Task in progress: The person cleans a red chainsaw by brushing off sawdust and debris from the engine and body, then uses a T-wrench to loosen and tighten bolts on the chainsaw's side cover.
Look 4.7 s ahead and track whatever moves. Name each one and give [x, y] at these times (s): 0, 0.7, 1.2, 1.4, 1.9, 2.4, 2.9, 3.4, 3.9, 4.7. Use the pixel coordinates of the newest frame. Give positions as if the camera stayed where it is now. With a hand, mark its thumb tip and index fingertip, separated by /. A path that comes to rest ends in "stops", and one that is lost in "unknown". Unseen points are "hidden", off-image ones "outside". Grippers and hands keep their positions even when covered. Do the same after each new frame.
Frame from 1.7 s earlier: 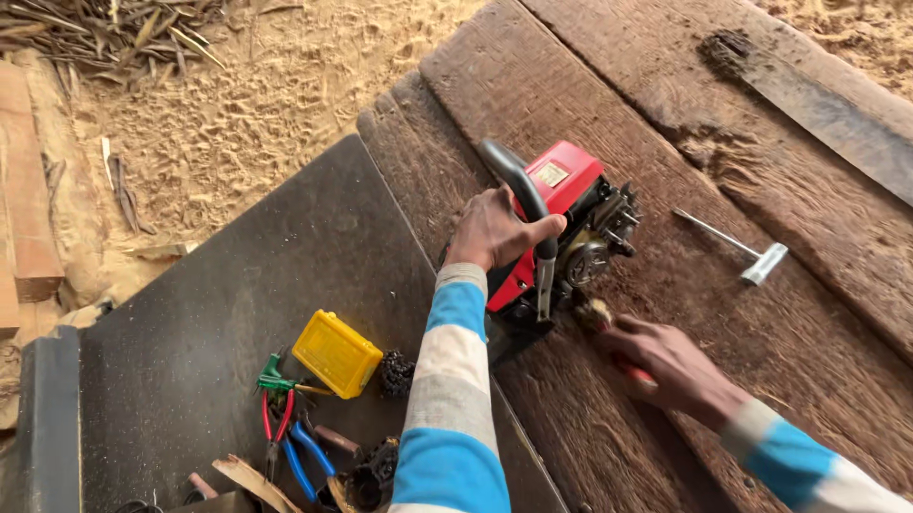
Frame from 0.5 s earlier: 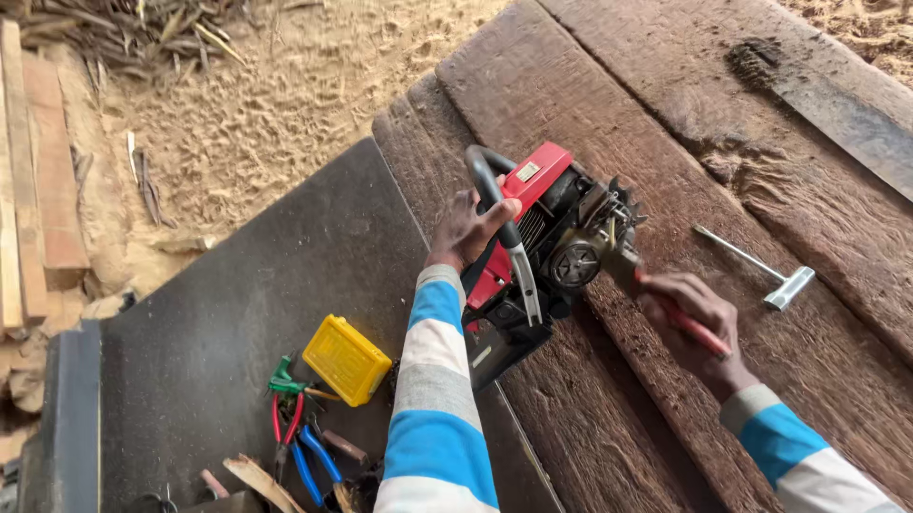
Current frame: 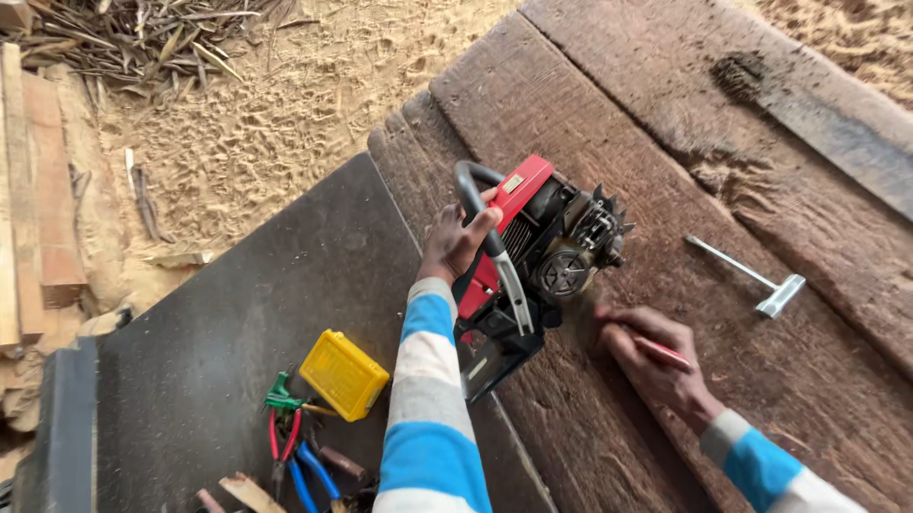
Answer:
red-handled paintbrush: [616, 331] [683, 251] [687, 228] [716, 213] [631, 323] [582, 330] [589, 326] [534, 341] [558, 318] [571, 223]
right hand: [617, 331]/[609, 316] [684, 245]/[678, 233] [687, 229]/[680, 216] [704, 218]/[700, 211] [629, 319]/[624, 309] [582, 346]/[577, 329] [583, 337]/[580, 329] [532, 328]/[526, 334] [549, 316]/[538, 318] [572, 230]/[555, 225]

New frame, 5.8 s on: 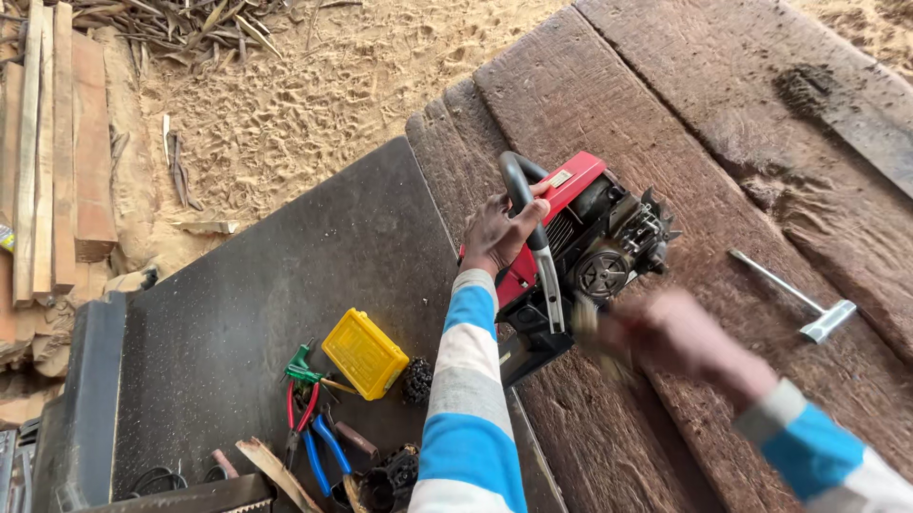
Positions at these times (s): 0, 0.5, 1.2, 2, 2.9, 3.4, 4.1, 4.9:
red and black chainsaw body: [562, 252] [564, 250] [560, 251] [612, 256] [583, 282] [531, 246] [530, 233] [526, 226]
red-handled paintbrush: [621, 328] [595, 363] [626, 345] hidden [820, 342] [690, 243] [680, 337] [707, 252]
left hand: [547, 203]/[544, 189] [549, 201]/[543, 180] [537, 197]/[539, 183] [689, 269]/[621, 217] [572, 307]/[511, 245] [486, 233]/[455, 212] [474, 225]/[446, 209] [467, 217]/[439, 200]
right hand: [609, 322]/[611, 328] [588, 352]/[580, 350] [632, 375]/[620, 355] [565, 468]/[549, 439] [833, 346]/[815, 333] [690, 246]/[681, 243] [701, 348]/[671, 355] [728, 279]/[715, 263]

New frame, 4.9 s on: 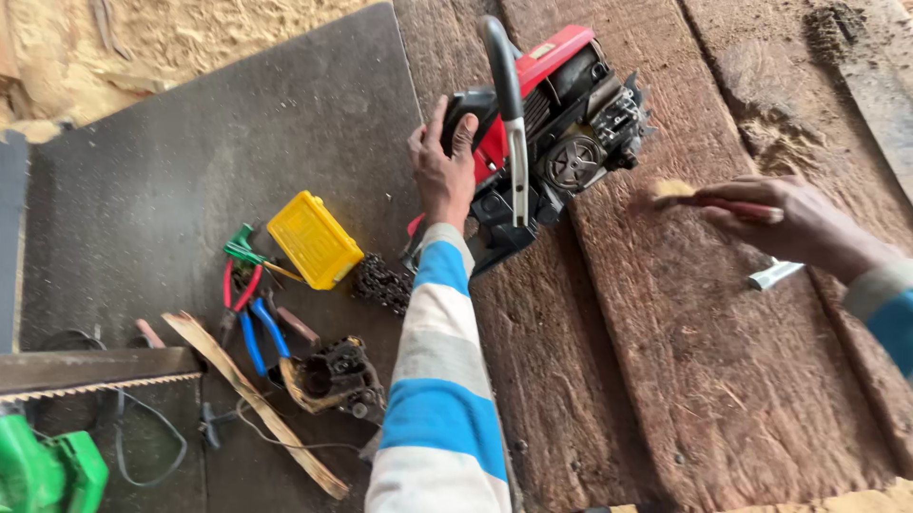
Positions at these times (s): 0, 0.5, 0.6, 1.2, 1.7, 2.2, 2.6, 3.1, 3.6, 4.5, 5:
red and black chainsaw body: [531, 143] [534, 146] [531, 149] [525, 133] [513, 127] [509, 125] [512, 129] [512, 125] [517, 134] [540, 151] [556, 179]
red-handled paintbrush: [702, 202] [708, 287] [677, 224] [570, 241] [515, 283] [523, 315] [550, 378] [586, 464] [591, 299] [639, 389] [701, 414]
left hand: [471, 119]/[441, 97] [476, 120]/[445, 97] [476, 119]/[443, 96] [473, 107]/[438, 85] [469, 101]/[435, 79] [470, 103]/[435, 78] [468, 106]/[435, 83] [473, 106]/[436, 79] [490, 112]/[451, 82] [522, 138]/[480, 103] [554, 188]/[514, 147]
right hand: [715, 232]/[706, 215] [722, 305]/[703, 293] [679, 253]/[666, 236] [563, 247]/[556, 235] [504, 293]/[494, 282] [503, 302]/[499, 296] [522, 325]/[512, 318] [590, 436]/[571, 437] [591, 310]/[578, 302] [645, 393]/[625, 379] [737, 422]/[708, 416]

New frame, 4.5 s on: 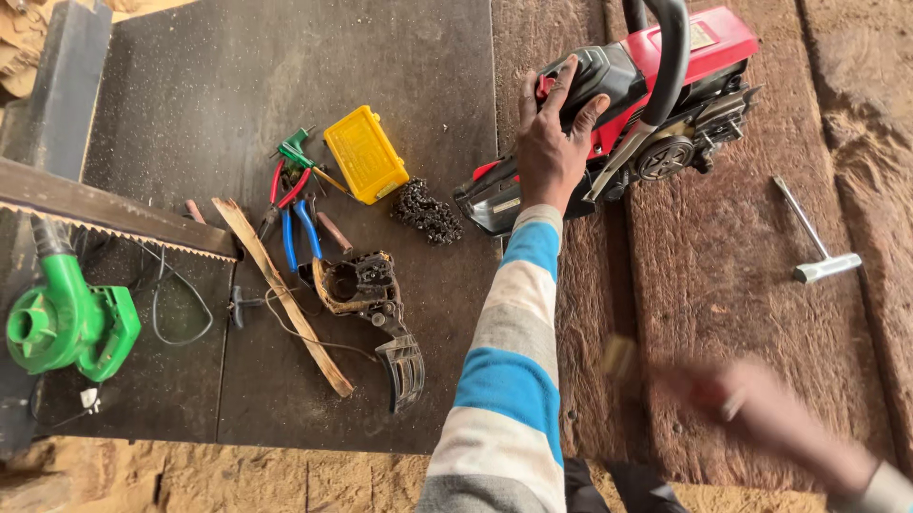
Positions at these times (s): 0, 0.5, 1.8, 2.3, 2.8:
red and black chainsaw body: [621, 117] [632, 148] [642, 159] stops
red-handled paintbrush: [668, 376] [724, 415] [746, 336] [694, 267] [771, 264]
left hand: [606, 99]/[569, 57] [628, 157]/[596, 106] [766, 356]/[740, 332] [715, 245]/[701, 263] [782, 259]/[767, 251]
right hand: [673, 381]/[655, 364] [761, 430]/[731, 419] [842, 347]/[798, 305] [897, 299]/[878, 246] outside/[786, 230]

